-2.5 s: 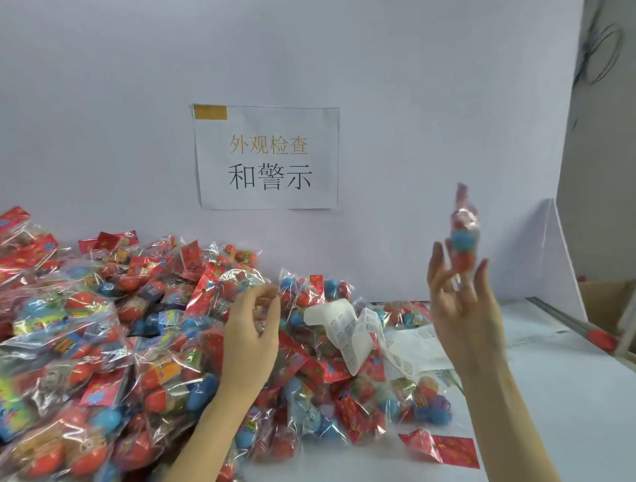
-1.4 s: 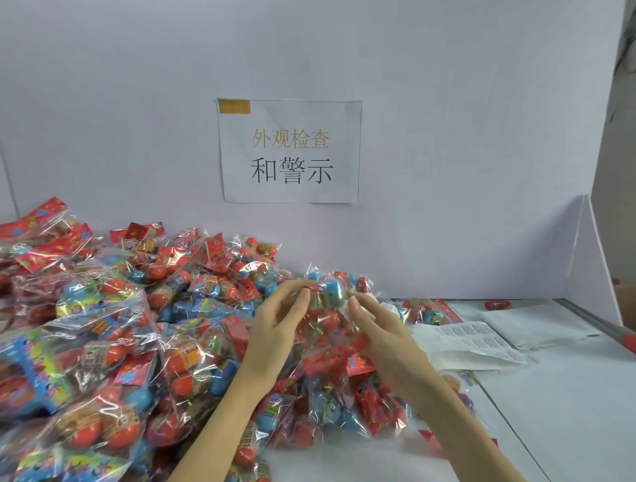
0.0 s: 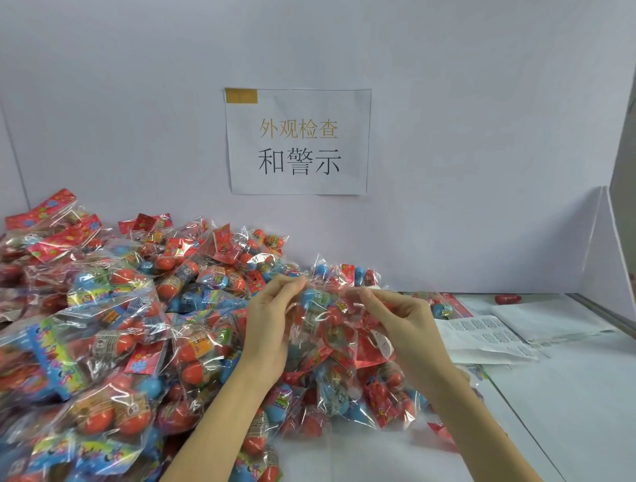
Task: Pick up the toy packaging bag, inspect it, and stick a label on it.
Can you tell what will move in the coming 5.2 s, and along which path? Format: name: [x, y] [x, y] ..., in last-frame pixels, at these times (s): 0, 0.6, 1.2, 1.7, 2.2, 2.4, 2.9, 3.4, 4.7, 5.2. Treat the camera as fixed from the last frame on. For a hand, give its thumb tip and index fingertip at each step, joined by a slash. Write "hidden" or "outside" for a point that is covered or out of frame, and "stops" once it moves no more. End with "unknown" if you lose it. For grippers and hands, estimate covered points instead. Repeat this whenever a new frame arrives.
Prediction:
clear toy bag with red header: [336, 320] [342, 295] [334, 278] [327, 281] [313, 283] [320, 283] [323, 292] [340, 275] [301, 275] [299, 273]
white label sheet: [452, 340] [452, 340] [452, 340] [452, 340] [452, 340] [452, 340] [452, 340] [452, 340] [366, 302] [354, 295]
left hand: [310, 280]/[309, 292] [309, 285]/[310, 293] [320, 285]/[319, 292] [306, 273]/[317, 281] [308, 273]/[309, 280] [311, 285]/[314, 283] [305, 273]/[302, 268] [322, 291]/[318, 282] [312, 301]/[329, 295] [322, 292]/[327, 303]
right hand: [362, 289]/[347, 292] [371, 289]/[370, 295] [350, 303]/[354, 291] [353, 301]/[353, 292] [337, 322]/[322, 299] [357, 290]/[366, 264] [358, 295]/[347, 300] [375, 286]/[360, 295] [369, 314]/[372, 311] [332, 321]/[325, 310]

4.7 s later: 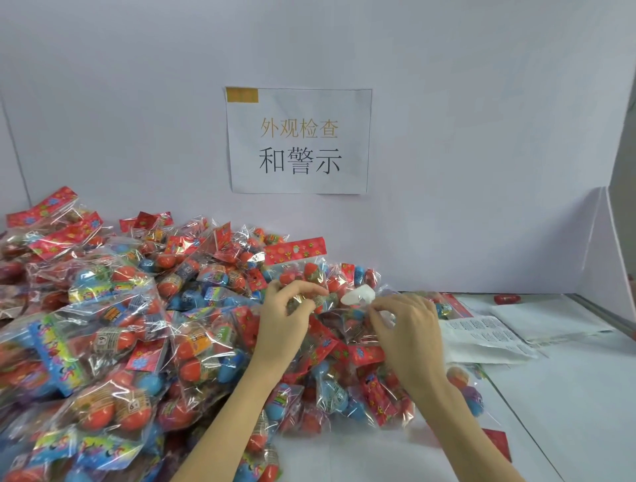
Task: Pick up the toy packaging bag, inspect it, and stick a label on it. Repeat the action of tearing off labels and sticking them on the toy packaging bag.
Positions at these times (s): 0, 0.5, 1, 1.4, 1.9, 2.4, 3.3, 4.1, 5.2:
clear toy bag with red header: [301, 273] [299, 272] [303, 273] [308, 271] [308, 276] [317, 272] [319, 277] [281, 258] [321, 267]
white label sheet: [366, 301] [353, 295] [352, 300] [352, 308] [347, 317] [352, 330] [351, 332] [361, 350] [361, 350]
small white sticker label: hidden hidden hidden hidden hidden hidden hidden [381, 272] [343, 300]
left hand: [311, 299]/[328, 294] [322, 290]/[327, 301] [313, 283]/[329, 289] [335, 287]/[339, 305] [326, 287]/[337, 313] [338, 303]/[338, 301] [337, 297]/[334, 312] [305, 276]/[310, 262] [337, 294]/[337, 267]
right hand: [369, 312]/[372, 310] [332, 320]/[324, 309] [340, 309]/[369, 263] [371, 295]/[368, 298] [354, 305]/[358, 282] [356, 299]/[357, 299] [356, 303]/[358, 294] [390, 276]/[392, 271] [351, 297]/[357, 274]

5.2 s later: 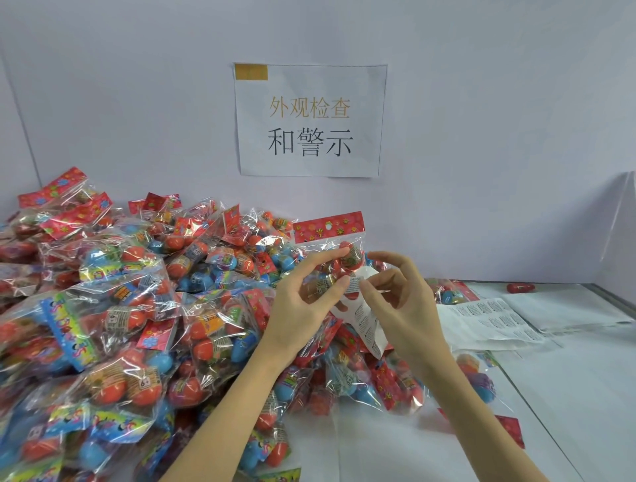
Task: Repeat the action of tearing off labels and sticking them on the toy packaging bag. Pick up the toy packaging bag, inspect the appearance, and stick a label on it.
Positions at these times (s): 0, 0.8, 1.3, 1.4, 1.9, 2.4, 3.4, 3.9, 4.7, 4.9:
clear toy bag with red header: [331, 250] [344, 258] [346, 254] [341, 265] [339, 284] [356, 266] [567, 206] hidden hidden hidden
small white sticker label: [354, 284] [356, 284] [355, 274] [356, 278] [363, 297] [375, 287] hidden hidden hidden hidden
left hand: [347, 278]/[347, 251] [353, 279]/[347, 248] [354, 273]/[319, 222] [330, 257]/[296, 224] [317, 256]/[320, 257] [313, 255]/[298, 266] [324, 277]/[324, 268] [324, 304]/[322, 282] [342, 281]/[342, 257] [325, 267]/[327, 263]
right hand: [362, 281]/[368, 257] [357, 276]/[359, 302] [359, 275]/[350, 282] [356, 281]/[357, 289] [368, 274]/[352, 308] [355, 288]/[375, 262] [550, 242]/[509, 222] [431, 253]/[408, 252] [366, 274]/[357, 285] [376, 276]/[364, 278]

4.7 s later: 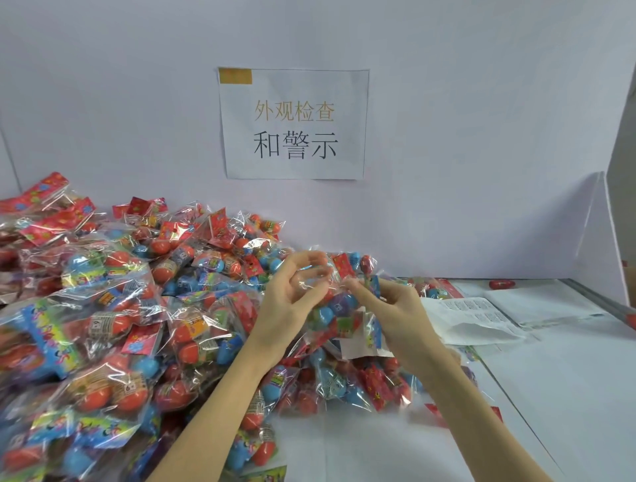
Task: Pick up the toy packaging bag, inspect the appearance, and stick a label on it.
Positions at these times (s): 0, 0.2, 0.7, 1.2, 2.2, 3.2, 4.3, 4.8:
white label sheet: [368, 343] [368, 343] [368, 343] [368, 343] [368, 343] [368, 343] [369, 332] [363, 323]
clear toy bag with blue header: [343, 313] [343, 303] [332, 281] [334, 295] [343, 255] [325, 264] [298, 266] [314, 271]
left hand: [327, 282]/[327, 258] [311, 268]/[312, 264] [293, 266]/[296, 268] [314, 265]/[315, 289] [304, 257]/[299, 266] [309, 266]/[300, 261] [296, 278]/[321, 283] [352, 302]/[341, 290]
right hand: [350, 274]/[342, 285] [360, 275]/[349, 278] [348, 279]/[348, 275] [360, 267]/[334, 280] [385, 261]/[372, 247] [344, 279]/[343, 286] [367, 287]/[366, 280] [380, 270]/[373, 271]

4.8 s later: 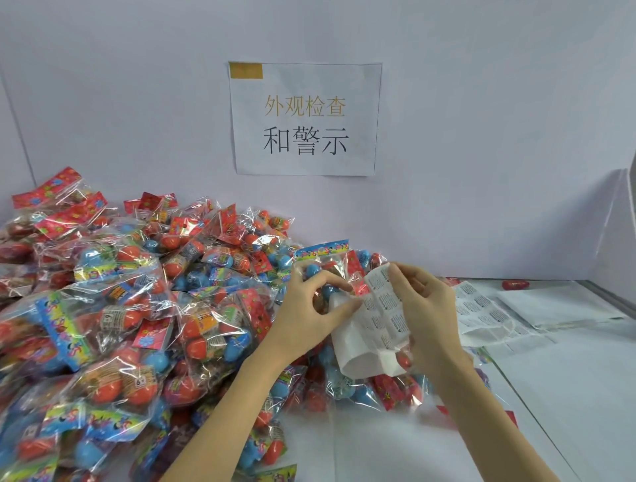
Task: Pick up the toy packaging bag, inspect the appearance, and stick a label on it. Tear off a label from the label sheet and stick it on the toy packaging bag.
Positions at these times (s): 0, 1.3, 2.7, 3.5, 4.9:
white label sheet: [376, 323] [373, 309] [373, 310] [372, 320] [356, 317]
clear toy bag with blue header: [324, 268] [310, 257] [325, 264] [321, 267] [309, 261]
left hand: [363, 301]/[351, 288] [342, 270]/[344, 271] [350, 295]/[344, 290] [347, 282]/[341, 300] [329, 277]/[334, 286]
right hand: [391, 269]/[384, 269] [376, 275]/[388, 278] [363, 286]/[364, 261] [365, 284]/[355, 271] [360, 283]/[354, 276]

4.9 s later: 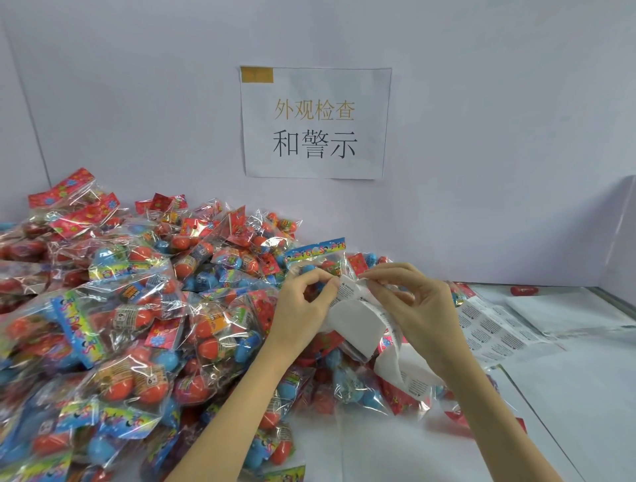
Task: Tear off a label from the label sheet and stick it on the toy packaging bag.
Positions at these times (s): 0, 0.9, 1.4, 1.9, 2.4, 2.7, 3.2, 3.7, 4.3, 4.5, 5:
white label sheet: [366, 320] [378, 355] stops
clear toy bag with blue header: [318, 263] [318, 253] [338, 263] [339, 265] [342, 269] [331, 272] [342, 269] [347, 272] [340, 266] [341, 265] [339, 261]
small white sticker label: [347, 289] [374, 272] [362, 292] [360, 295] [359, 298] [360, 296] [354, 294] [359, 291] [356, 290] stops
left hand: [337, 280]/[342, 288] [337, 268]/[326, 233] [337, 275]/[349, 251] [338, 274]/[351, 252] [340, 277]/[350, 256] [322, 270]/[332, 250] [337, 276]/[353, 259] [355, 287]/[358, 259] [353, 284]/[352, 255] [355, 284]/[352, 254] [351, 280]/[342, 239]
right hand: [368, 286]/[363, 279] [383, 274]/[373, 262] [367, 294]/[381, 250] [365, 295]/[378, 247] [364, 300]/[372, 251] [366, 297]/[375, 254] [361, 295]/[371, 251] [361, 298]/[373, 253] [364, 288]/[365, 290] [362, 287]/[367, 295] [368, 278]/[360, 277]

